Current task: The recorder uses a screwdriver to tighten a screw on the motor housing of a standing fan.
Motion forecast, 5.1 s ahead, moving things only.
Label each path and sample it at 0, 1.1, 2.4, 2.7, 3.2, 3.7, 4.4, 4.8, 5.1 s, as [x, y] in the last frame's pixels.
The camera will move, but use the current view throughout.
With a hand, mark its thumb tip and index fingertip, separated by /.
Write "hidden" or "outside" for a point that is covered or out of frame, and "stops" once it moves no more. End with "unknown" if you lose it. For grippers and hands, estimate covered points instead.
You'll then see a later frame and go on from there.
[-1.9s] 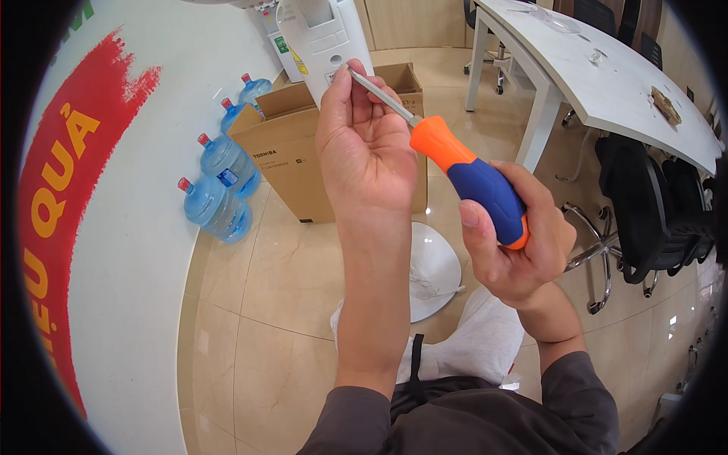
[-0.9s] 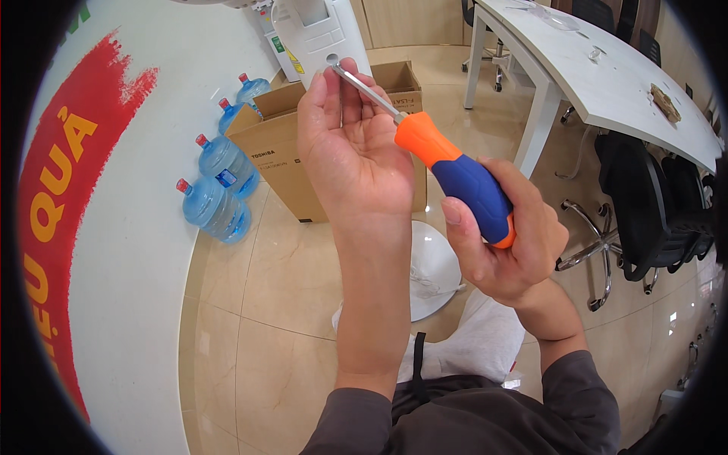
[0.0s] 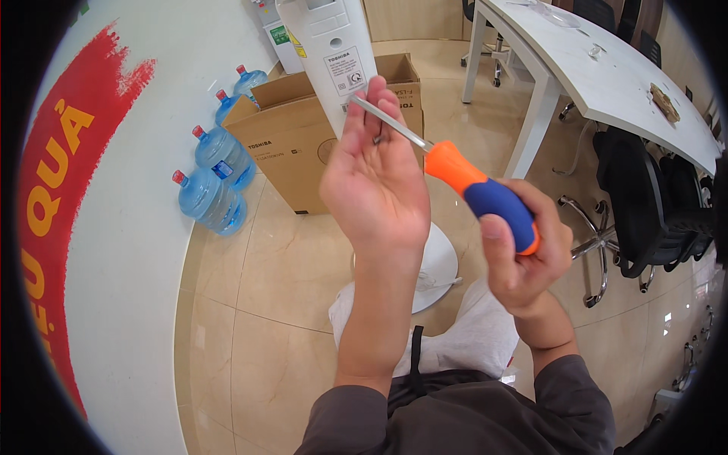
orange and blue screwdriver: [462, 177] [527, 264] [527, 269] [516, 267] [495, 267] [496, 228] [458, 140] [439, 123] [433, 119]
small metal screw: [378, 139] [418, 233] [420, 252] [420, 247] [414, 235] [391, 164] [344, 53] [338, 49] [338, 50]
left hand: [355, 119]/[358, 95] [419, 243]/[424, 220] [420, 244]/[410, 215] [425, 252]/[406, 205] [416, 254]/[389, 198] [348, 167]/[300, 138] [393, 108]/[353, 95] stops
right hand: [479, 219]/[508, 185] [570, 282]/[557, 257] [567, 293]/[569, 256] [553, 283]/[540, 263] [535, 281]/[515, 265] [536, 263]/[524, 236] [482, 206]/[517, 156] [462, 184]/[498, 143] [458, 175]/[494, 135]

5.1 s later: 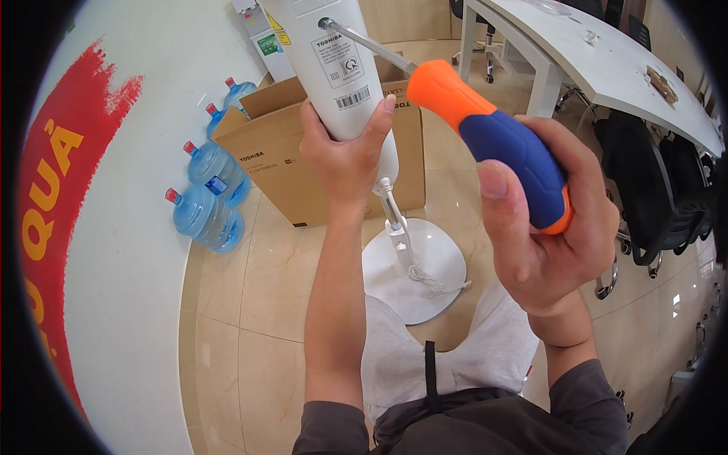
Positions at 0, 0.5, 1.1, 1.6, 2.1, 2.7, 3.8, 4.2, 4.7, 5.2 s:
orange and blue screwdriver: [450, 101] [431, 90] [386, 83] [384, 77] [395, 67] [392, 69] [407, 57] [384, 49] [395, 44] [392, 54]
left hand: [392, 102]/[343, 91] [391, 100]/[346, 90] [379, 108]/[335, 93] [359, 103]/[331, 94] [303, 96]/[309, 88] [313, 53]/[401, 53] [356, 77]/[317, 67] [375, 74]/[322, 58] stops
right hand: [487, 170]/[525, 119] [458, 161]/[508, 105] [404, 140]/[468, 80] [367, 135]/[441, 75] [356, 140]/[449, 82] [424, 185]/[480, 102] [401, 164]/[475, 72] [388, 173]/[423, 88] [392, 131]/[425, 41] [403, 156]/[435, 70]

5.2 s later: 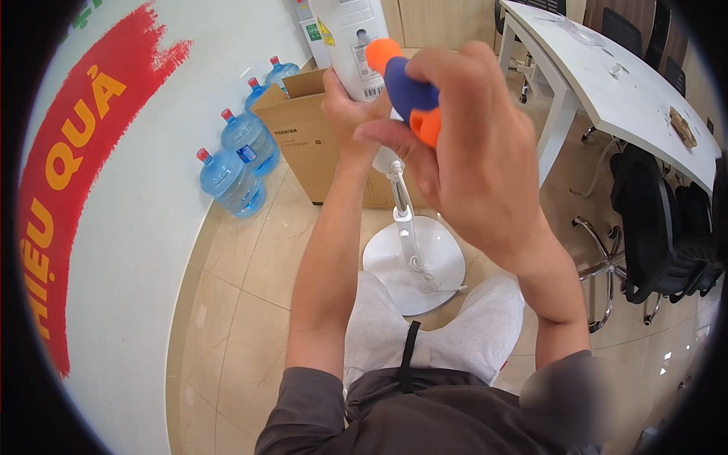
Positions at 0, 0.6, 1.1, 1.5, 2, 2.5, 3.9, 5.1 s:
orange and blue screwdriver: [394, 66] [399, 62] [398, 67] [384, 63] [403, 41] [418, 45] [412, 57] [421, 57]
right hand: [397, 134]/[412, 78] [387, 91]/[429, 56] [401, 97]/[417, 43] [362, 118]/[392, 73] [421, 102]/[421, 47] [398, 86]/[453, 48] [398, 102]/[418, 63] [393, 88]/[453, 76]

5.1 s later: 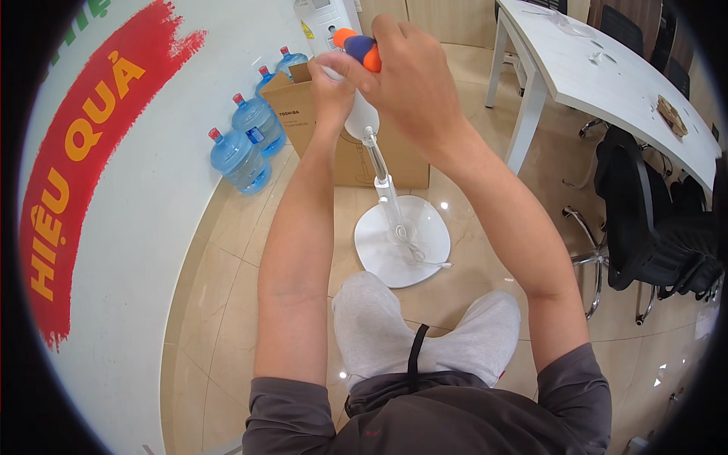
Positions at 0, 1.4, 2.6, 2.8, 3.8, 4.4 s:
left hand: [364, 62]/[331, 54] [324, 49]/[368, 49] [319, 46]/[357, 44] [320, 46]/[354, 42] [314, 48]/[349, 46] [314, 46]/[349, 46]
right hand: [333, 64]/[380, 53] [357, 81]/[387, 73] [339, 90]/[377, 74] [336, 90]/[389, 92] [333, 87]/[376, 84] [336, 85]/[374, 75]

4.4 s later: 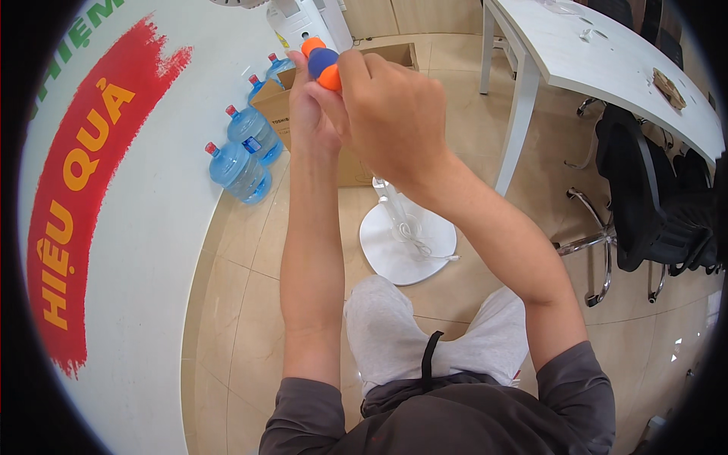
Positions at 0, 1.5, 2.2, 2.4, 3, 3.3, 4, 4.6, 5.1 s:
right hand: [315, 95]/[353, 79] [308, 98]/[363, 101] [339, 96]/[334, 69] [320, 94]/[328, 60] [323, 102]/[328, 78] [328, 99]/[344, 82] [330, 99]/[328, 71] [333, 99]/[335, 76] [327, 97]/[336, 75]

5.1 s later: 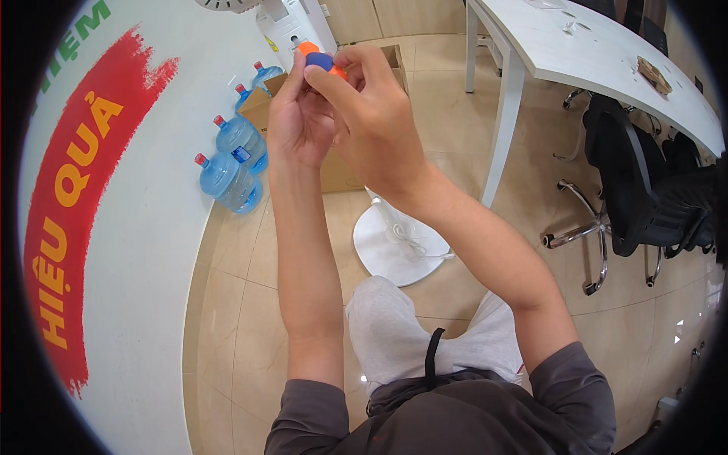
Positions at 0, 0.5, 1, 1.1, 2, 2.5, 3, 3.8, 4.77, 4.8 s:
right hand: [320, 97]/[329, 75] [323, 97]/[326, 81] [318, 99]/[324, 83] [317, 101]/[322, 83] [318, 103]/[315, 72] [316, 103]/[314, 78] [321, 102]/[324, 79] [317, 106]/[308, 79] [323, 102]/[316, 83] [323, 103]/[315, 85]

